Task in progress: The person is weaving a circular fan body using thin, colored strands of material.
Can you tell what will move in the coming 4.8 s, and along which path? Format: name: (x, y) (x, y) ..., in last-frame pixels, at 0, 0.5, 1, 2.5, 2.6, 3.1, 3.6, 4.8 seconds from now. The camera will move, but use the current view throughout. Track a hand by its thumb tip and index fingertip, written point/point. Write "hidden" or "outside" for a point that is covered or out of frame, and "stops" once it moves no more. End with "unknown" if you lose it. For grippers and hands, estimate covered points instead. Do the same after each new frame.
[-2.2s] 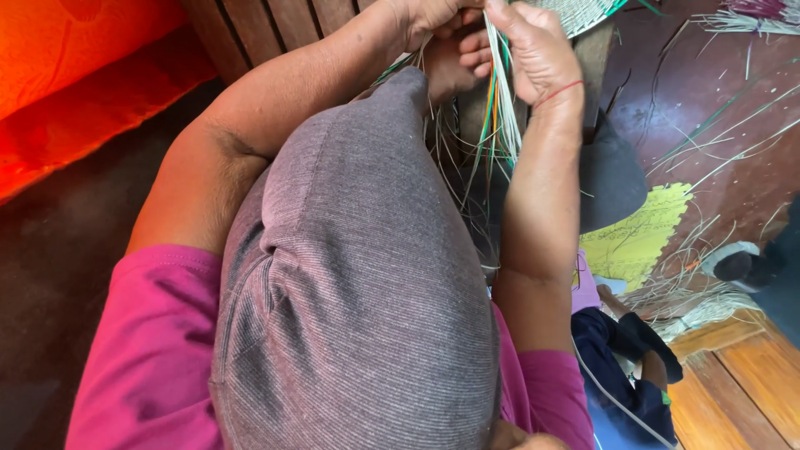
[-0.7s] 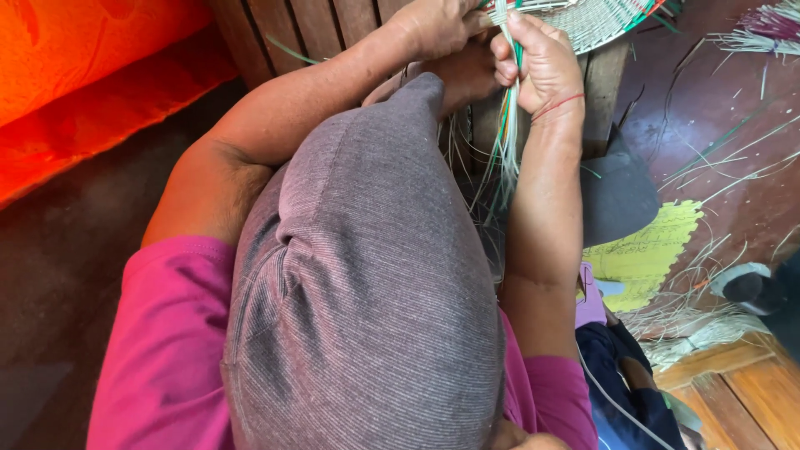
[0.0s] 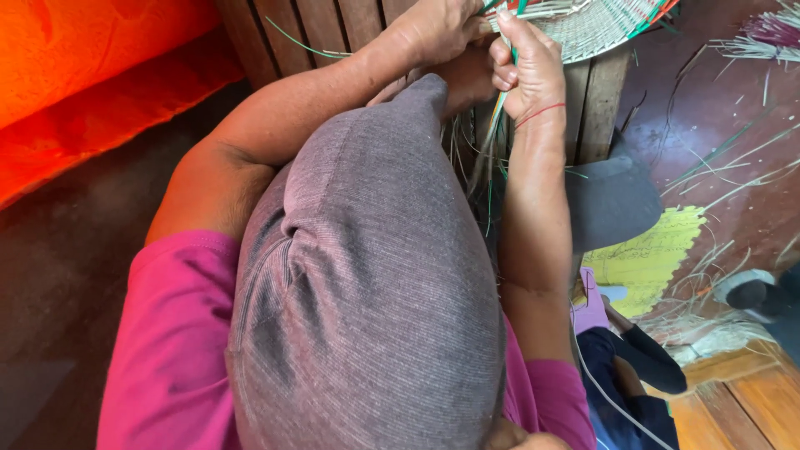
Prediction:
round woven fan with colored strands: (578, 22) (554, 7) (565, 1) outside outside outside outside (557, 5)
left hand: (488, 26)/(473, 31) (389, 80)/(373, 79) outside (460, 42)/(464, 49) (460, 49)/(463, 54) (468, 51)/(467, 61) (487, 48)/(467, 64) (483, 14)/(475, 14)
right hand: (499, 17)/(507, 37) (495, 12)/(500, 19) (494, 23)/(517, 35) (495, 18)/(500, 22) (495, 18)/(499, 22) (487, 24)/(494, 18) (489, 24)/(495, 9) (495, 24)/(506, 5)

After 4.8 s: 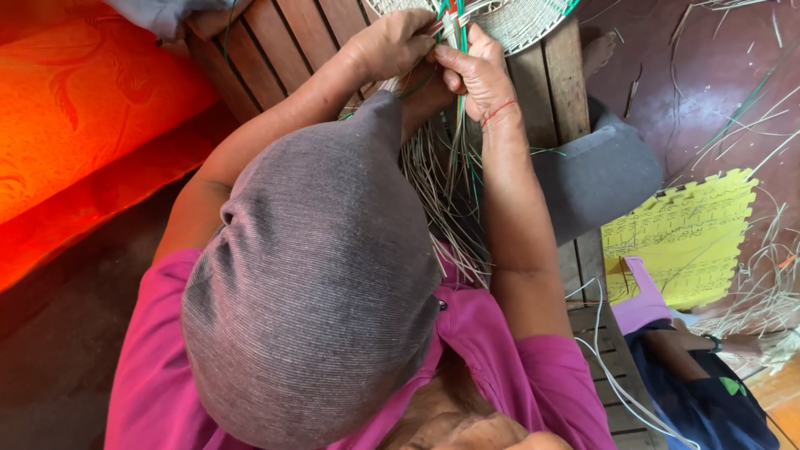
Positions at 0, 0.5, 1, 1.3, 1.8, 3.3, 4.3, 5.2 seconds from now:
round woven fan with colored strands: (488, 16) (486, 20) (499, 18) (497, 19) (493, 19) (488, 14) (465, 17) (481, 13)
left hand: (426, 41)/(420, 43) (429, 46)/(415, 37) (449, 32)/(436, 59) (433, 35)/(429, 39) (444, 29)/(430, 45) (435, 34)/(422, 44) (450, 19)/(434, 40) (452, 15)/(433, 31)
right hand: (432, 47)/(439, 28) (431, 47)/(442, 40) (436, 51)/(444, 54) (436, 50)/(435, 59) (447, 83)/(452, 97) (443, 58)/(452, 68) unknown

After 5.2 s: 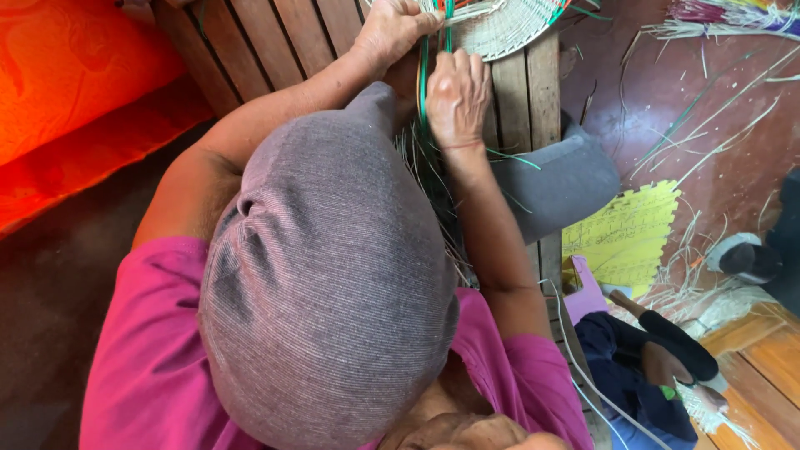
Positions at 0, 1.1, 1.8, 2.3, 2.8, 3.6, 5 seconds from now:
round woven fan with colored strands: (475, 20) (479, 17) (479, 20) (476, 12) (474, 15) outside outside
left hand: (444, 17)/(425, 31) (446, 15)/(418, 27) (454, 19)/(443, 44) (438, 34)/(428, 47) (445, 37)/(433, 43) (441, 36)/(428, 47) (440, 25)/(430, 39)
right hand: (445, 62)/(442, 66) (451, 54)/(447, 58) (388, 89)/(392, 108) (450, 41)/(460, 63) (458, 42)/(460, 42) (452, 39)/(451, 42) (452, 25)/(449, 38)

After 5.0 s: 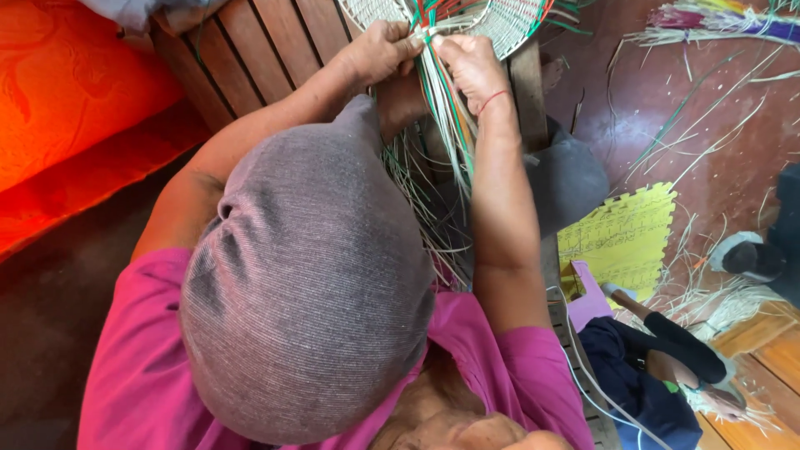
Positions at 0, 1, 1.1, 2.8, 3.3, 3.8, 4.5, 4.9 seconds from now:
round woven fan with colored strands: (444, 18) (444, 18) (439, 17) (460, 15) (458, 10) (463, 16) (444, 14) (443, 18)
right hand: (433, 43)/(432, 56) (415, 66)/(417, 75) (413, 56)/(412, 61) (413, 43)/(425, 65) (416, 39)/(424, 57) (416, 38)/(420, 57) (417, 43)/(429, 63) (416, 43)/(430, 64)

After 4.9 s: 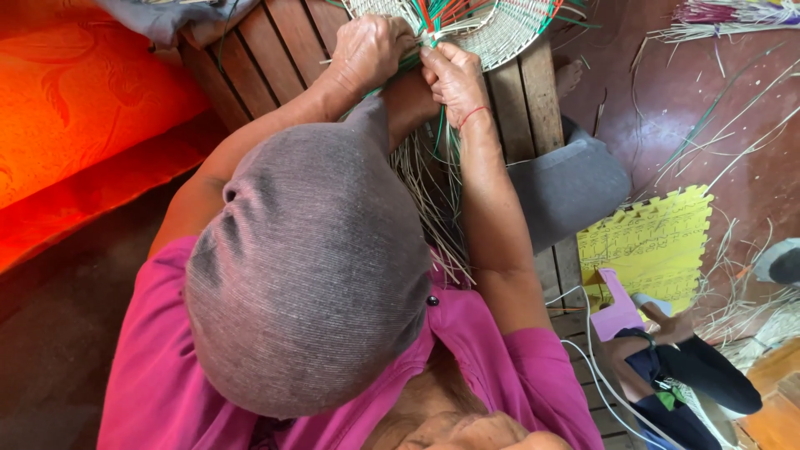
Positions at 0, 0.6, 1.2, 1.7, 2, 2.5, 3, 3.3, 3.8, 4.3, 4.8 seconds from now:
round woven fan with colored strands: (448, 21) (452, 22) (455, 22) (454, 13) (455, 5) (453, 3) outside outside outside outside outside
left hand: (410, 32)/(404, 37) (415, 38)/(405, 44) (415, 39)/(404, 45) (414, 38)/(414, 42) (406, 43)/(411, 52) (411, 77)/(417, 81) (403, 78)/(393, 82) (436, 29)/(401, 33) (422, 32)/(405, 44) (418, 53)/(410, 50) (416, 56)/(418, 57)
right hand: (421, 47)/(435, 67) (427, 38)/(435, 59) (425, 55)/(441, 66) (425, 61)/(442, 65) (421, 58)/(439, 65) (422, 53)/(425, 53) (419, 56)/(422, 48) (413, 55)/(428, 54) (419, 56)/(426, 42) (418, 55)/(426, 42) (419, 61)/(427, 54)

